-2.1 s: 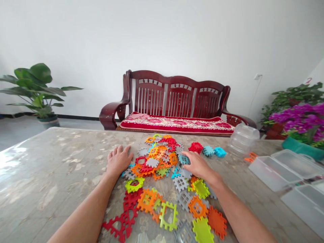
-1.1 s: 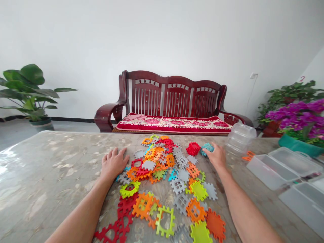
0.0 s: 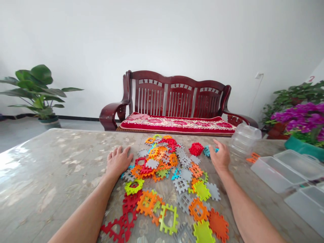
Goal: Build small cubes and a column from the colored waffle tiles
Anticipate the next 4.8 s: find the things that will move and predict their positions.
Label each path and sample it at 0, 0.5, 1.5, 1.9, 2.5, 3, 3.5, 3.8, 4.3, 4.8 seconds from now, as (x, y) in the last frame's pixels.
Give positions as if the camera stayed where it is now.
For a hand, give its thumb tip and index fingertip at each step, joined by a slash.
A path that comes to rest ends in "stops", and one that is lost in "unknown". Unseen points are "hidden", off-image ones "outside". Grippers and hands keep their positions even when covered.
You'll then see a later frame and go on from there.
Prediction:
pile of colored waffle tiles: (165, 186) (164, 187) (165, 188) (165, 188) (165, 187) (164, 184) (164, 184) (163, 187) (161, 182) (159, 181)
right hand: (211, 145)/(213, 140) (172, 168)/(166, 161) (184, 165)/(179, 155) (184, 161)/(179, 152) (188, 158)/(186, 152) (188, 159)/(187, 152) (197, 174)/(195, 165) (195, 201)/(193, 169) (183, 231)/(182, 188) outside/(152, 196)

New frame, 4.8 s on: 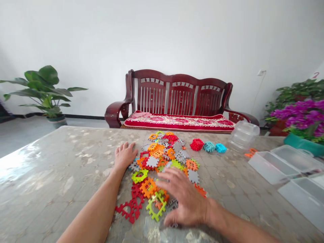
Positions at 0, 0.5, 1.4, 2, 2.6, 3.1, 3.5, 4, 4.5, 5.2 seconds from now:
red waffle tile: hidden hidden hidden hidden (172, 152) (181, 149) (181, 151) (197, 141) stops
pile of colored waffle tiles: (162, 173) (161, 169) (164, 165) (164, 165) (164, 166) stops
right hand: (163, 221)/(157, 182) (163, 168)/(158, 164) (160, 165)/(155, 166) (154, 173)/(154, 170) (178, 147)/(174, 145) (185, 151)/(181, 146) (182, 155)/(182, 147) (194, 143)/(198, 136) (198, 142)/(203, 136) (165, 163)/(161, 162)

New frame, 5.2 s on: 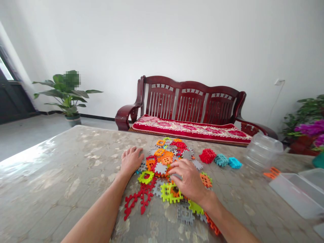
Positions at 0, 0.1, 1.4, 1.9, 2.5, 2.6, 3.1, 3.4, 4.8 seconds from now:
red waffle tile: hidden hidden (183, 160) (185, 161) (208, 151) stops
left hand: (142, 154)/(142, 150) (142, 154)/(142, 149) (142, 154)/(142, 149) (142, 154)/(142, 149) (142, 154)/(142, 149) (142, 154)/(142, 150) (141, 151)/(142, 148) (143, 140)/(144, 141) unknown
right hand: (173, 174)/(169, 173) (166, 178)/(160, 169) (181, 163)/(182, 150) (184, 168)/(181, 153) (204, 153)/(209, 141) (206, 154)/(212, 143) (200, 150)/(200, 144) (192, 156)/(188, 154) (190, 159)/(187, 161)

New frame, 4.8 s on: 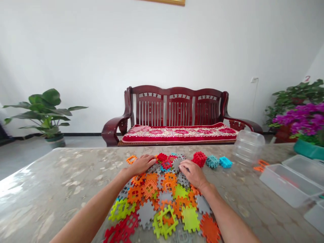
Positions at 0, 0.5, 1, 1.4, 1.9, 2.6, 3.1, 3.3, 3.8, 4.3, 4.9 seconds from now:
red waffle tile: hidden hidden hidden hidden (165, 164) (166, 164) (177, 154) (199, 150) (200, 155) stops
right hand: (181, 166)/(178, 170) (181, 166)/(179, 169) (183, 164)/(180, 168) (181, 165)/(179, 169) (182, 166)/(180, 170) (167, 168)/(166, 161) (177, 158)/(179, 151) (197, 153)/(201, 147) (199, 155)/(204, 149) (196, 159)/(206, 146) (195, 163)/(207, 150)

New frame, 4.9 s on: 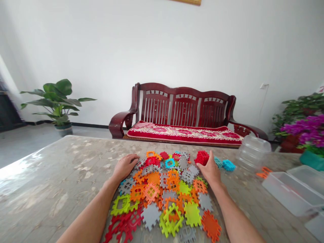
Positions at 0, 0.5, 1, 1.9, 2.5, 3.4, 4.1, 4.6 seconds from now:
red waffle tile: (176, 157) (176, 157) (176, 157) (176, 157) (175, 156) (177, 167) (176, 169) (182, 161)
right hand: (199, 162)/(211, 151) (197, 163)/(212, 151) (198, 162)/(212, 151) (204, 161)/(205, 149) (179, 159)/(173, 149) (178, 173)/(177, 165) (176, 172)/(175, 160) (180, 165)/(182, 153)

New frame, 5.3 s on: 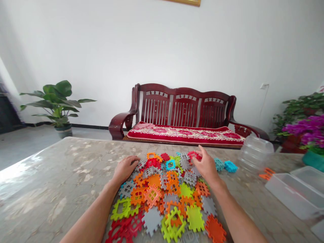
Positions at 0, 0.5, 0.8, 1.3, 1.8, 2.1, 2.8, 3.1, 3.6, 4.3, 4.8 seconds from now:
red waffle tile: (194, 155) (204, 153) (203, 154) (203, 154) (203, 154) hidden hidden hidden hidden hidden hidden
solid red waffle tile: (165, 157) (165, 157) (165, 157) (165, 157) (166, 155) (191, 149) (203, 153) stops
left hand: (137, 161)/(140, 161) (137, 161)/(140, 161) (137, 161)/(140, 161) (137, 161)/(140, 161) (137, 161)/(140, 161) (137, 161)/(140, 161) (137, 161)/(140, 162) (138, 161)/(140, 162) (130, 166)/(135, 163) (129, 173)/(132, 169) (129, 172)/(132, 169)
right hand: (194, 157)/(197, 145) (204, 152)/(211, 144) (205, 151)/(209, 144) (169, 160)/(170, 150) (167, 160)/(168, 148) (189, 153)/(191, 144) (204, 150)/(205, 145) (196, 168)/(191, 168) (201, 173)/(197, 175) (201, 172)/(200, 178) (200, 171)/(199, 178)

